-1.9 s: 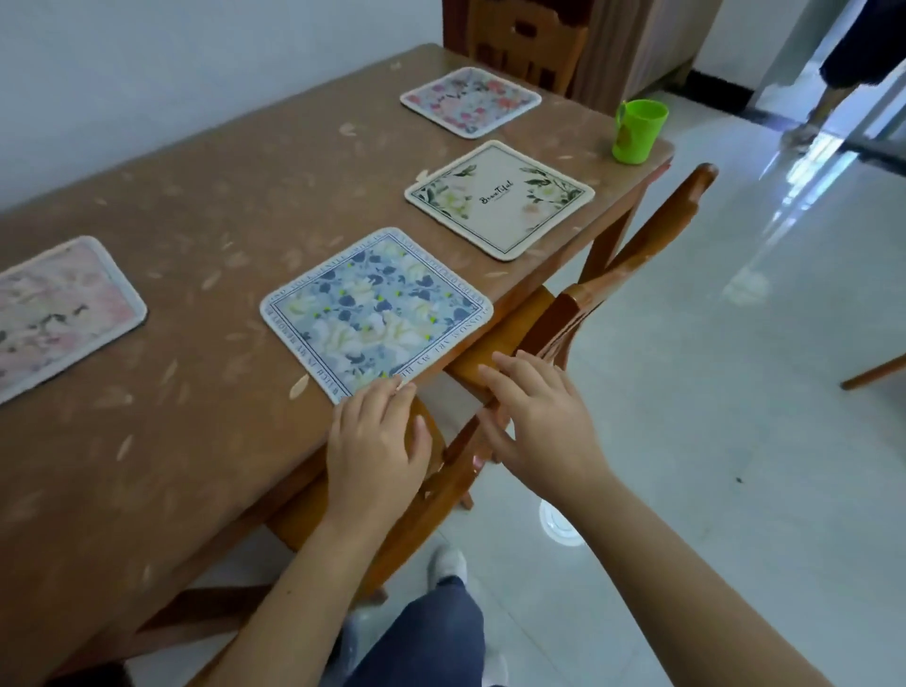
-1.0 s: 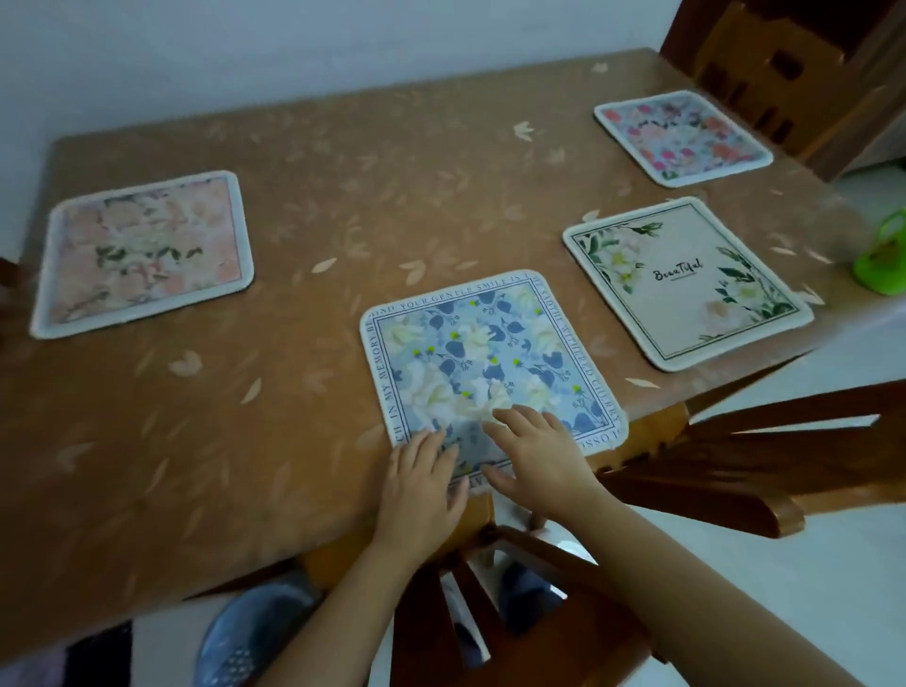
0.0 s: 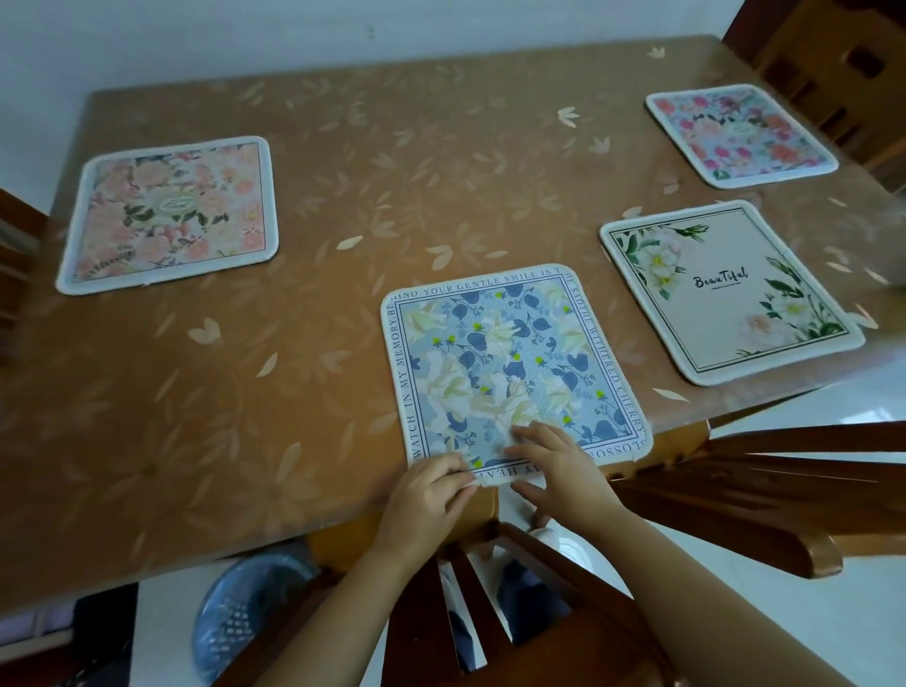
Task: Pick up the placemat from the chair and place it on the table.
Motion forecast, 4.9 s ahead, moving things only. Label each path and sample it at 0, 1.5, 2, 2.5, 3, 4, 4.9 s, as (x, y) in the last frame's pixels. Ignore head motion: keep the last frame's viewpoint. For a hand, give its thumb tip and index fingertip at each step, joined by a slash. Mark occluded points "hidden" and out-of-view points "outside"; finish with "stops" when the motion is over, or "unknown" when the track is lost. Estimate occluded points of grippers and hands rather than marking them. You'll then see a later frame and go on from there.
blue floral placemat: (512, 365) (403, 341) (405, 344) (399, 353) stops
left hand: (472, 486)/(472, 474) (341, 457)/(345, 445) (356, 464)/(355, 461) (348, 475)/(351, 474) (352, 478)/(344, 477) (367, 468)/(347, 419) (372, 429)/(354, 383)
right hand: (511, 480)/(500, 444) (452, 441)/(446, 430) (469, 446)/(466, 436) (460, 445)/(458, 442) (465, 446)/(467, 441) (444, 446)/(445, 406) (395, 453)/(388, 388)

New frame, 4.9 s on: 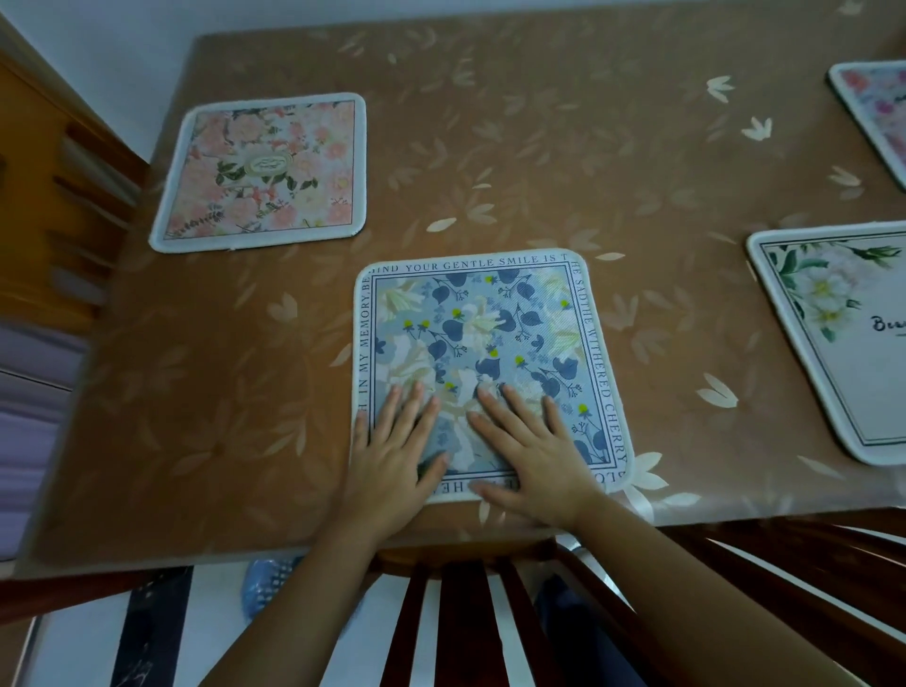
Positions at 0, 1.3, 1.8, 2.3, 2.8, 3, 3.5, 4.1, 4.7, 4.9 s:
blue floral placemat: (484, 365) (498, 357) (505, 360) (520, 359) (538, 360) (537, 361) (538, 363) (474, 363) stops
left hand: (447, 449)/(432, 392) (522, 496)/(523, 499) (530, 509)/(531, 498) (563, 502)/(561, 496) (526, 484)/(532, 472) (528, 482)/(531, 474) (504, 483)/(512, 474) (449, 490)/(456, 481) (426, 499)/(425, 492) (429, 498)/(426, 492)
right hand: (470, 482)/(470, 405) (569, 486)/(571, 473) (593, 466)/(587, 459) (601, 501)/(598, 493) (671, 486)/(665, 478) (627, 508)/(634, 494) (597, 497)/(599, 496) (551, 470)/(555, 475) (560, 486)/(566, 487) (561, 486)/(569, 483)

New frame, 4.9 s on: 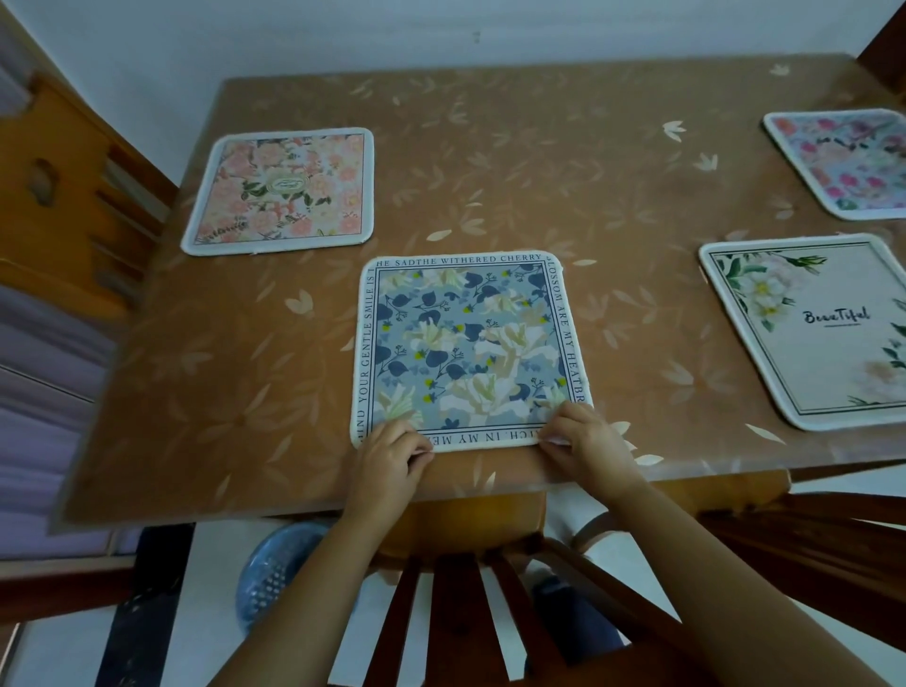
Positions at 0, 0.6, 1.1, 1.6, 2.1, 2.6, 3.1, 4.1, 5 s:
left hand: (429, 461)/(426, 454) (435, 466)/(428, 463) (437, 466)/(428, 462) (437, 467)/(428, 463) (444, 456)/(421, 410) (451, 391)/(433, 352) (429, 292)/(409, 263) (453, 424)/(432, 395) (759, 394)/(743, 352)
right hand: (544, 448)/(550, 445) (551, 455)/(560, 450) (553, 457)/(562, 452) (555, 454)/(558, 452) (536, 455)/(542, 418) (472, 389)/(477, 343) (470, 287)/(475, 252) (492, 419)/(508, 370) (817, 391)/(815, 349)

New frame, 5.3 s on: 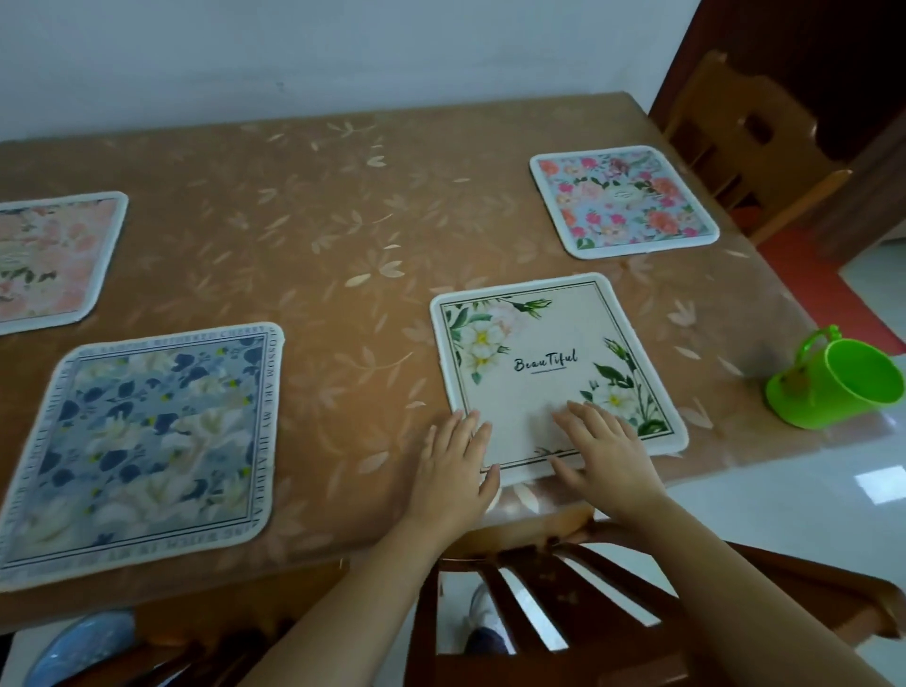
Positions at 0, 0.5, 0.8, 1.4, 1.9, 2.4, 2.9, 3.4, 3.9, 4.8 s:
white floral placemat printed "Beautiful": (551, 370) (551, 370) (547, 368) (528, 370) (510, 377) (511, 375) stops
left hand: (496, 458)/(487, 412) (525, 476)/(512, 436) (523, 479)/(525, 474) (497, 475)/(496, 474) (477, 494)/(477, 491) (479, 493)/(477, 485) (478, 492)/(477, 488) (486, 490)/(485, 489) (483, 491)/(484, 490) (488, 493)/(481, 477)
right hand: (550, 460)/(558, 417) (561, 477)/(564, 440) (566, 476)/(572, 442) (589, 470)/(588, 458) (581, 478)/(583, 466) (587, 481)/(591, 469) (617, 479)/(617, 467) (622, 476)/(623, 467) (624, 479)/(621, 470) (607, 477)/(606, 456)

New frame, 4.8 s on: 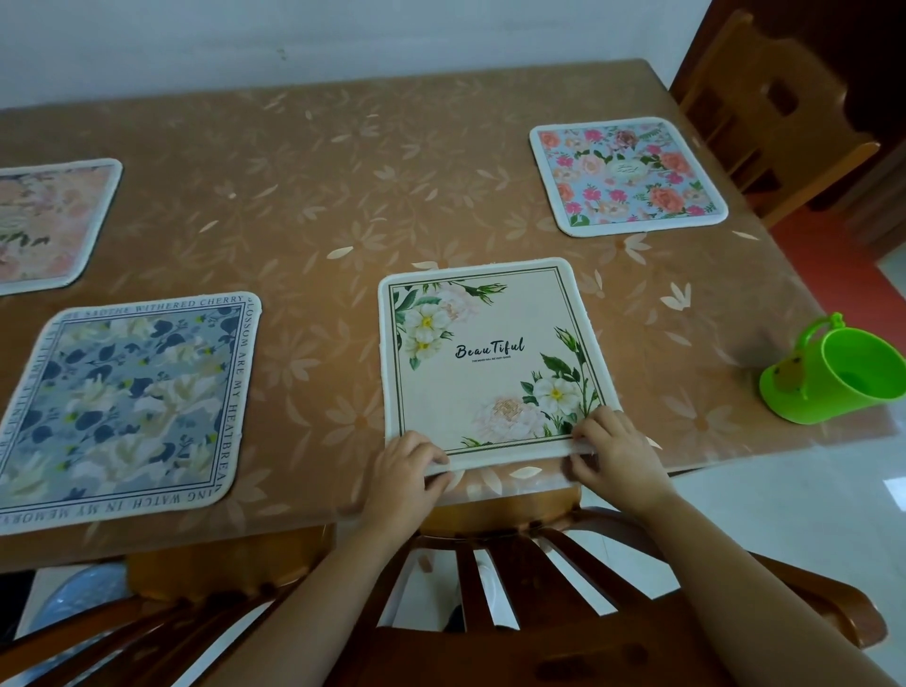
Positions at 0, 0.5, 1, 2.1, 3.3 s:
left hand: (451, 471)/(444, 454) (473, 433)/(455, 380) (459, 315)/(446, 283) (458, 411)/(449, 368) (100, 533)/(84, 467)
right hand: (576, 462)/(577, 441) (512, 436)/(515, 385) (481, 319)/(489, 282) (482, 407)/(511, 365) (157, 522)/(181, 429)

